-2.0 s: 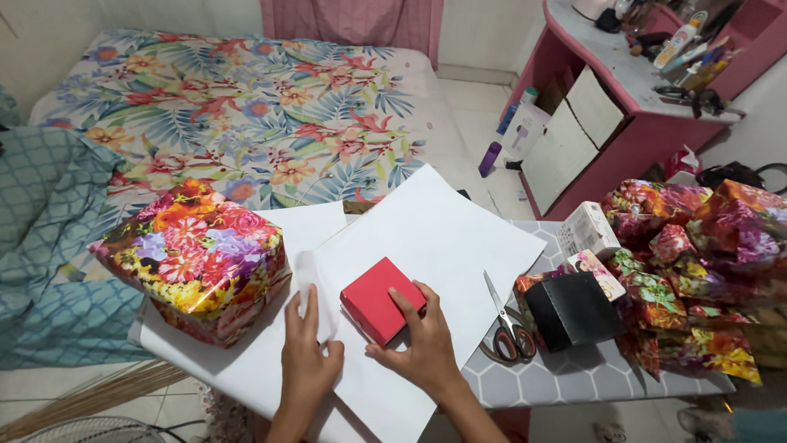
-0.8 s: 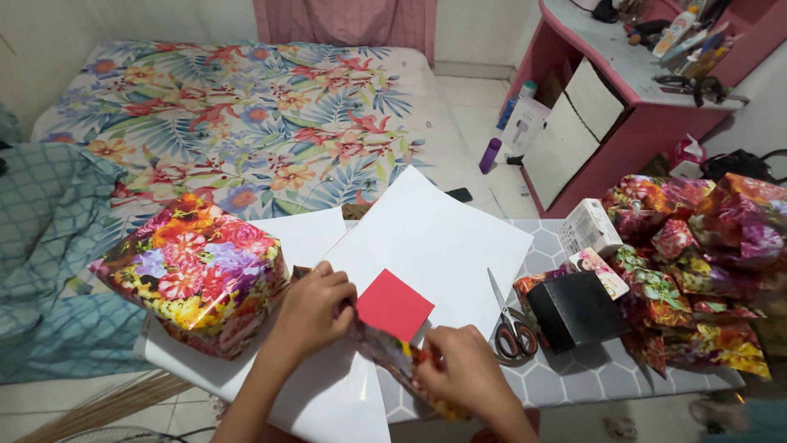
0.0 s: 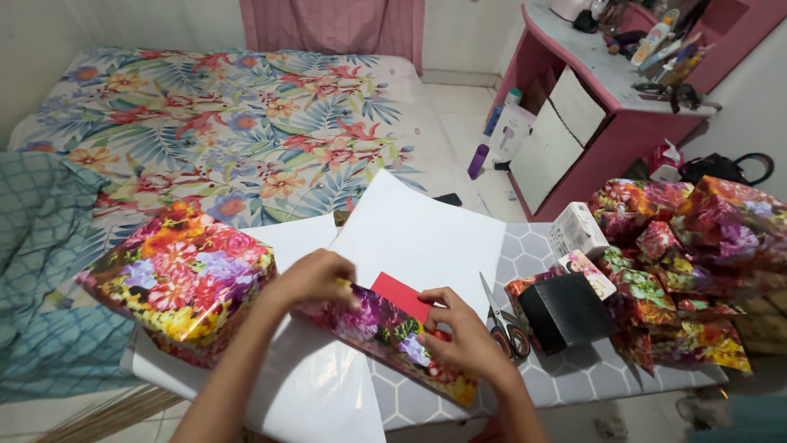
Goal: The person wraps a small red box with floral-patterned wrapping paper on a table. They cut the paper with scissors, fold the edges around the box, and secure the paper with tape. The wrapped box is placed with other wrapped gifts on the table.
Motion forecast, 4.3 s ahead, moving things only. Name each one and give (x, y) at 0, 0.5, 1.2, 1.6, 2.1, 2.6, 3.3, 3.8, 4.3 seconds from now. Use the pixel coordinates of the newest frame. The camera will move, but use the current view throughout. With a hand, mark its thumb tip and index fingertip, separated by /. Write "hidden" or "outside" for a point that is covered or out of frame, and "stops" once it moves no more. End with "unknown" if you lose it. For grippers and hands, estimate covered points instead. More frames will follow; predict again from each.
small red box: (401, 302) (404, 300) (402, 300) (397, 303) (400, 313) (414, 320) (420, 318) (422, 318) (407, 319)
floral wrapping paper sheet with white back: (411, 278) (402, 273) (396, 274) (391, 274) (398, 277) (379, 285) (371, 285) (369, 292) (371, 299)
left hand: (351, 304)/(347, 286) (318, 315)/(335, 291) (341, 330)/(335, 287) (374, 365)/(377, 300) (349, 361)/(360, 341) (346, 389)/(360, 343) (410, 380)/(408, 342) (430, 396)/(463, 325) (422, 400)/(443, 325)
right hand: (420, 341)/(440, 338) (433, 337)/(452, 331) (431, 337)/(452, 328) (424, 308)/(430, 303) (405, 358)/(385, 283) (416, 361)/(398, 279) (453, 347)/(472, 359) (454, 352)/(461, 356) (459, 346)/(473, 356)

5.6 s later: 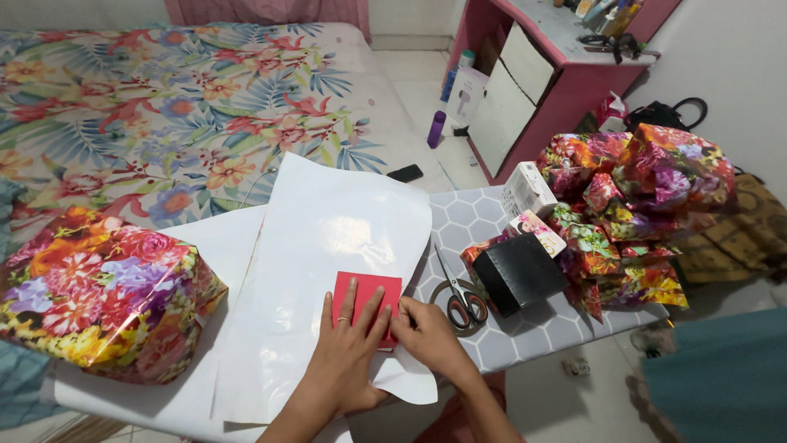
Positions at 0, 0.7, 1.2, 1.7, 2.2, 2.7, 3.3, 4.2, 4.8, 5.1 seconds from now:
floral wrapping paper sheet with white back: (334, 289) (335, 293) (338, 283) (344, 259) stops
left hand: (382, 395)/(387, 303) (383, 404)/(388, 306) (350, 387)/(351, 378) (351, 342)/(357, 329) (357, 325)/(348, 318) (334, 326)/(326, 320) (261, 320)/(265, 315) (249, 309)/(254, 315) (340, 343)/(337, 319) (394, 361)/(372, 325)
right hand: (393, 319)/(408, 327) (433, 330)/(445, 320) (393, 363)/(385, 332) (398, 345)/(384, 315) (389, 332)/(388, 318) (386, 336)/(389, 309) (390, 336)/(397, 316) (391, 334)/(398, 320) (392, 334)/(403, 320) (394, 329)/(400, 313)

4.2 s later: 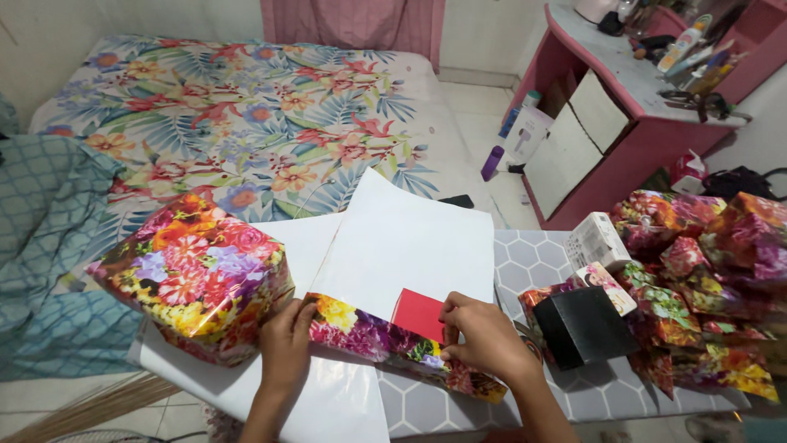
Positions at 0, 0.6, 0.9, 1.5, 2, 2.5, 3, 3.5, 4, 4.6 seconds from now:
small red box: (419, 317) (424, 318) (428, 317) (424, 307) (379, 297) (374, 298) (368, 295) (374, 295) (362, 294) (352, 291)
floral wrapping paper sheet with white back: (406, 281) (405, 280) (407, 277) (430, 278) (410, 274) (406, 276) (402, 274) (406, 271) (400, 275) (390, 270)
scissors with black and red handles: (524, 336) (524, 336) (524, 336) (524, 336) (524, 336) (495, 332) (499, 360) (506, 394) (494, 355) (480, 383)
left hand: (310, 306)/(312, 313) (391, 355)/(393, 331) (439, 384)/(423, 343) (419, 360)/(408, 321) (374, 330)/(360, 311) (407, 353)/(362, 306) (412, 365)/(384, 293) (415, 364)/(397, 303) (400, 365)/(386, 305) (393, 352)/(378, 298)
right hand: (443, 357)/(451, 344) (443, 356)/(456, 345) (446, 352)/(455, 337) (435, 300)/(442, 298) (391, 297)/(401, 299) (497, 353)/(500, 335) (496, 386)/(498, 381) (487, 388)/(497, 387) (467, 373)/(486, 359) (478, 349)/(478, 322)

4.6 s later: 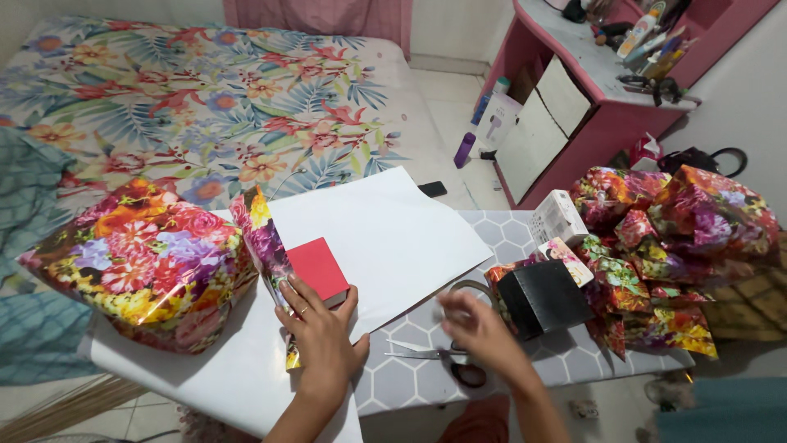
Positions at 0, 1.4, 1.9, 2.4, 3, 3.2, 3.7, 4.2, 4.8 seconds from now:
small red box: (316, 273) (332, 283) (332, 283) (332, 283) (332, 283) (332, 283) (332, 283) (339, 272) (335, 282)
floral wrapping paper sheet with white back: (358, 253) (390, 248) (362, 259) (342, 256) (343, 260) (343, 260) (374, 258) (405, 263) (384, 283)
left hand: (364, 334)/(347, 281) (327, 300)/(330, 288) (329, 301)/(323, 283) (331, 293)/(317, 288) (329, 293)/(316, 290) (330, 293)/(316, 291) (333, 291)/(326, 278) (391, 312)/(362, 269) (439, 324)/(435, 349)
right hand: (447, 327)/(447, 301) (412, 274)/(406, 261) (370, 287)/(365, 280) (359, 291)/(350, 285) (365, 295)/(357, 292) (369, 293)/(360, 293) (406, 285)/(400, 281) (472, 308)/(459, 301) (466, 324)/(464, 335)

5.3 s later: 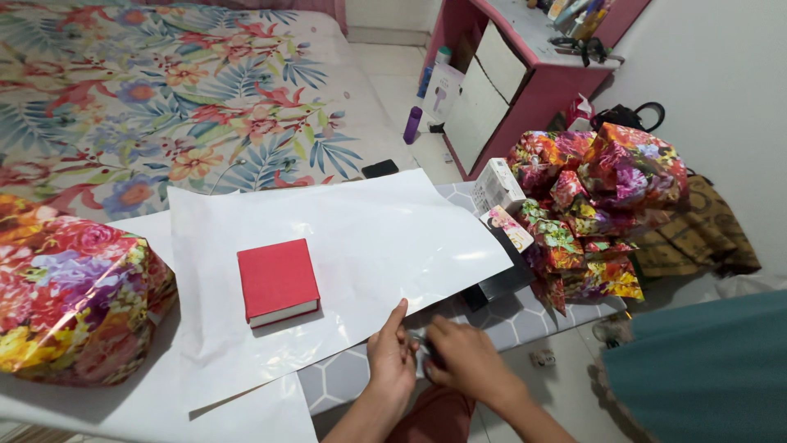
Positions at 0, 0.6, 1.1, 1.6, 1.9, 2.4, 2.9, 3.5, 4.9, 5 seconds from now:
scissors with black and red handles: (425, 347) (453, 338) (438, 320) (436, 321) (436, 321) (426, 310) (427, 310) (423, 298) (416, 278) (417, 277)
left hand: (400, 303)/(392, 332) (411, 296)/(401, 331) (412, 302)/(403, 328) (410, 302)/(398, 334) (410, 303)/(399, 331) (411, 307)/(414, 326) (411, 311)/(414, 326) (411, 315)/(411, 335) (421, 328)/(416, 330) (422, 329)/(417, 330)
right hand: (432, 365)/(435, 343) (447, 361)/(456, 359) (424, 338)/(434, 339) (423, 343)/(433, 341) (424, 339)/(433, 340) (414, 318)/(420, 326) (414, 315)/(422, 325) (407, 305)/(423, 313) (397, 282)/(404, 290) (397, 279)/(405, 290)

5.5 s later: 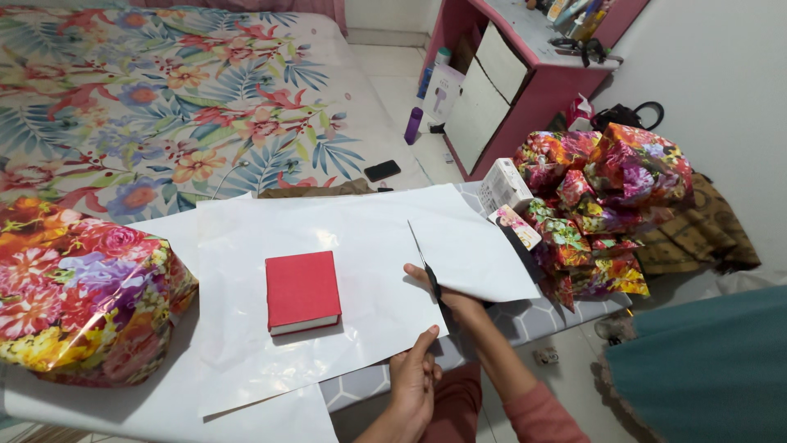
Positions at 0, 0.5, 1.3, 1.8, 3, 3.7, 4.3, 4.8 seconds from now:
scissors with black and red handles: (427, 267) (422, 254) (416, 250) (413, 244) (406, 226) (407, 227) (408, 225) (412, 222)
left hand: (434, 331)/(429, 332) (433, 332)/(427, 335) (430, 335)/(423, 344) (430, 336)/(424, 348) (430, 339)/(423, 345) (424, 336)/(410, 361) (425, 338)/(419, 353) (421, 339)/(416, 354)
right hand: (407, 271)/(418, 280) (406, 253)/(415, 260) (409, 247)/(404, 238) (411, 232)/(399, 231) (384, 222)/(388, 224) (390, 219)/(393, 225) (390, 217)/(392, 225) (393, 210)/(391, 225)

